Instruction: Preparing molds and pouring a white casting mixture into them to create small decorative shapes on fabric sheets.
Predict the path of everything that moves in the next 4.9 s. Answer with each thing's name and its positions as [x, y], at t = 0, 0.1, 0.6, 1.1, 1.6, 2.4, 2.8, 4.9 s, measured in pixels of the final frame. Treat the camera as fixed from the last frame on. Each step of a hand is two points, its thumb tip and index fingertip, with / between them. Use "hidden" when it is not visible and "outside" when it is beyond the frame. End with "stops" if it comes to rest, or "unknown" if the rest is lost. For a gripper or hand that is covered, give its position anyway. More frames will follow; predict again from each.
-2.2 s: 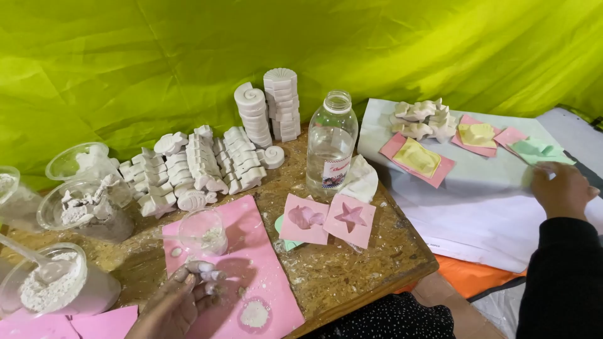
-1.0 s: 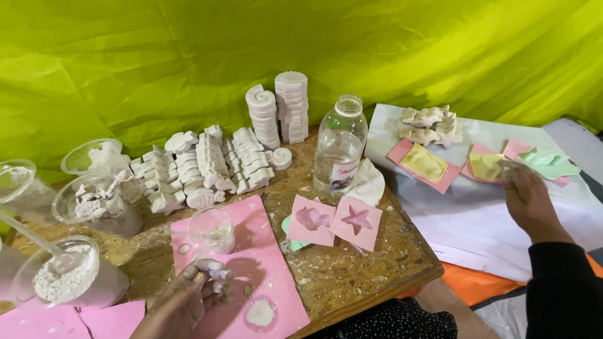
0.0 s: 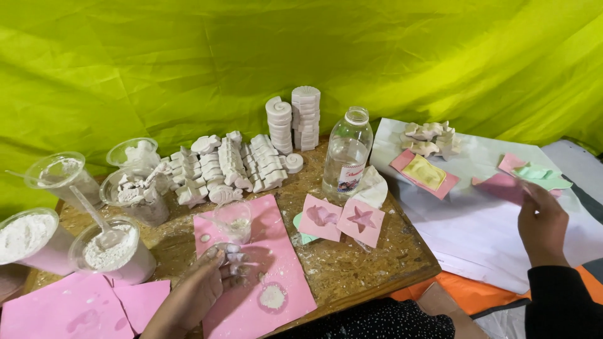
yellow silicone shell mold: hidden hidden hidden [457, 265] [455, 264] [471, 268] [401, 292] [156, 326]
small pink fabric sheet: [502, 188] [513, 188] [454, 238] [467, 311] [447, 309] [447, 309] hidden [434, 263]
white plaster scallop shell: hidden hidden hidden [459, 265] [455, 265] [471, 272] [404, 293] [153, 328]
left hand: [223, 253]/[239, 250] [223, 253]/[238, 250] [237, 260]/[254, 260] [233, 258]/[247, 248] [231, 255]/[248, 246] [234, 261]/[247, 258] [301, 306]/[310, 296] outside/[129, 330]
right hand: [532, 197]/[519, 182] [547, 195]/[540, 182] [457, 257]/[459, 241] [485, 296]/[476, 306] [462, 272]/[465, 281] [488, 280]/[488, 287] [431, 302]/[429, 308] [436, 257]/[439, 233]

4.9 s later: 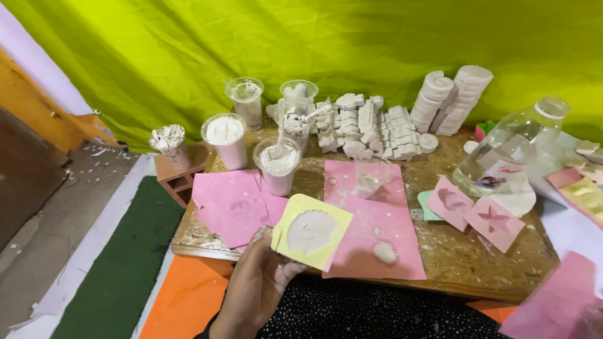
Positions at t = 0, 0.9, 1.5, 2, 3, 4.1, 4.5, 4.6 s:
yellow silicone shell mold: [312, 232] [256, 237] [379, 231] [389, 225] [372, 214] [360, 213] [361, 217] [362, 218]
small pink fabric sheet: [558, 301] [269, 200] [267, 229] stops
white plaster scallop shell: [311, 232] [256, 237] [381, 232] [391, 226] [387, 222] [383, 225] [387, 224] [390, 224]
left hand: [269, 233]/[287, 227] [214, 248]/[229, 238] [343, 222]/[356, 216] [369, 220]/[358, 224] [361, 218]/[360, 202] [347, 211]/[354, 199] [345, 214]/[353, 202] [345, 214]/[356, 204]
right hand: [561, 296]/[574, 274] [288, 215]/[283, 215] [406, 230]/[408, 236] [413, 226]/[415, 227] [390, 239]/[419, 212] [374, 243]/[395, 215] [379, 242]/[399, 213] [382, 241]/[399, 213]

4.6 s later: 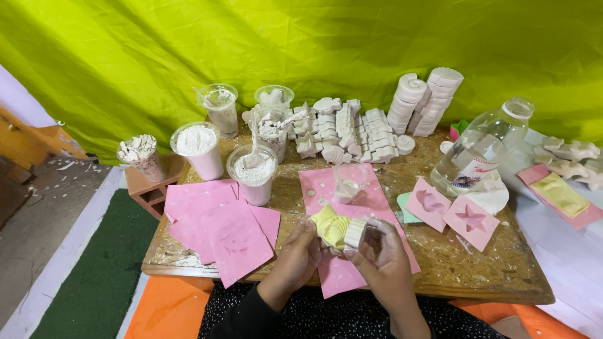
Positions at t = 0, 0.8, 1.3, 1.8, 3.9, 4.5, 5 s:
yellow silicone shell mold: [331, 228] [321, 227] stops
white plaster scallop shell: [355, 234] [384, 225] [383, 225] [377, 227] [429, 138] stops
left hand: [314, 224]/[325, 214] [296, 217]/[312, 208] [294, 214]/[313, 207] [288, 216]/[311, 206] [299, 215]/[314, 205] [299, 218]/[312, 209] [317, 224]/[309, 216]
right hand: [349, 251]/[366, 221] [400, 229]/[378, 215] [392, 231]/[382, 221] [396, 232]/[377, 216] [456, 142]/[448, 142] [428, 133]/[447, 133] [413, 124]/[426, 122]

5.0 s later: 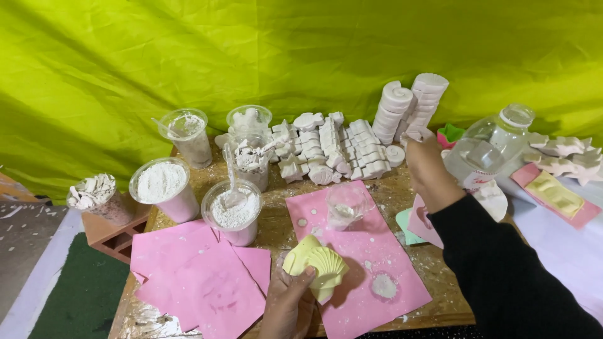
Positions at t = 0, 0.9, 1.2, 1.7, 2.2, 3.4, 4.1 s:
yellow silicone shell mold: [318, 266] [345, 280] [354, 279] [360, 279] [356, 284] [473, 217] [478, 223]
left hand: [313, 268]/[302, 255] [351, 301]/[336, 270] [352, 298]/[344, 273] [359, 296]/[350, 281] [344, 292]/[342, 287] [336, 285]/[330, 265] [369, 221]/[349, 199]
right hand: [405, 138]/[416, 134] [363, 298]/[362, 258] [361, 297]/[363, 266] [368, 288]/[380, 267] [365, 292]/[375, 262] [471, 240]/[485, 235] [494, 240]/[506, 233]

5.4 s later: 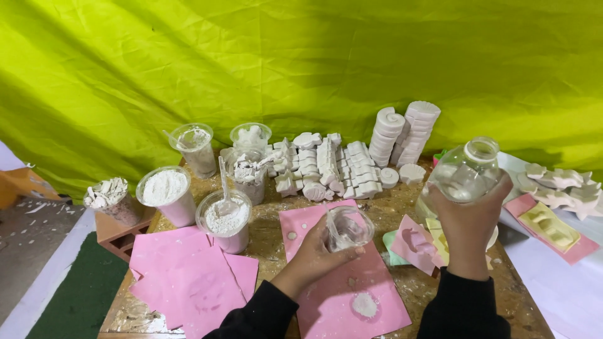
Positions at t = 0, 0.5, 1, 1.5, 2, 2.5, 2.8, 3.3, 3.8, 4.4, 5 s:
small clear plastic mixing cup: [348, 230] [361, 215] [359, 223] [356, 221] stops
small clear plastic stirring spoon: [334, 229] [345, 213] [343, 215] [339, 214] stops
clear plastic water bottle: [462, 181] [429, 184] [416, 188] [417, 187] [416, 186] [419, 187] [417, 187] [417, 186] [417, 186] [415, 187] [426, 181]
left hand: [363, 250]/[354, 215] [375, 239]/[366, 200] [373, 247]/[367, 205] [368, 244]/[362, 203] [367, 243]/[361, 201] [365, 241]/[359, 203] [367, 242]/[360, 205] [365, 242]/[360, 206] [364, 242]/[359, 205] [366, 244]/[360, 203] [365, 241]/[358, 199]
right hand: [432, 187]/[497, 172] [404, 201]/[451, 172] [403, 198]/[432, 180] [406, 197]/[426, 185] [406, 196]/[425, 187] [405, 194]/[424, 187] [406, 194]/[425, 188] [404, 194]/[423, 186] [406, 193]/[423, 185] [405, 196]/[423, 185] [403, 193]/[448, 163]

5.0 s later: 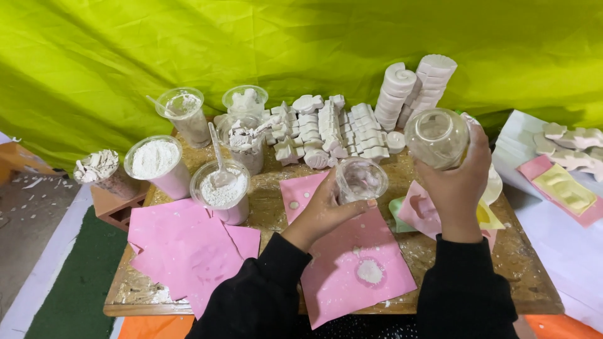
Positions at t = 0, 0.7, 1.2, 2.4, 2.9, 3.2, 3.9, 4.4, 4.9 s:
small clear plastic mixing cup: [360, 183] [362, 181] [365, 196] [360, 201] [360, 201] [358, 201] stops
small clear plastic stirring spoon: [341, 179] [345, 179] [350, 192] [367, 204] [363, 207] [361, 200] [365, 203] [365, 200] [363, 198]
clear plastic water bottle: [441, 141] [469, 133] [463, 138] stops
left hand: [370, 208]/[364, 163] [374, 201]/[364, 159] [377, 223]/[374, 178] [379, 234]/[376, 185] [378, 232]/[375, 182] [376, 230]/[373, 179] [376, 227]/[373, 179] [377, 229]/[375, 183] [376, 228]/[372, 185]
right hand: [413, 156]/[465, 121] [439, 138]/[519, 129] [425, 162]/[438, 149] [365, 205]/[373, 199] [364, 209]/[369, 199] [365, 208]/[372, 201] [364, 203]/[369, 196] stops

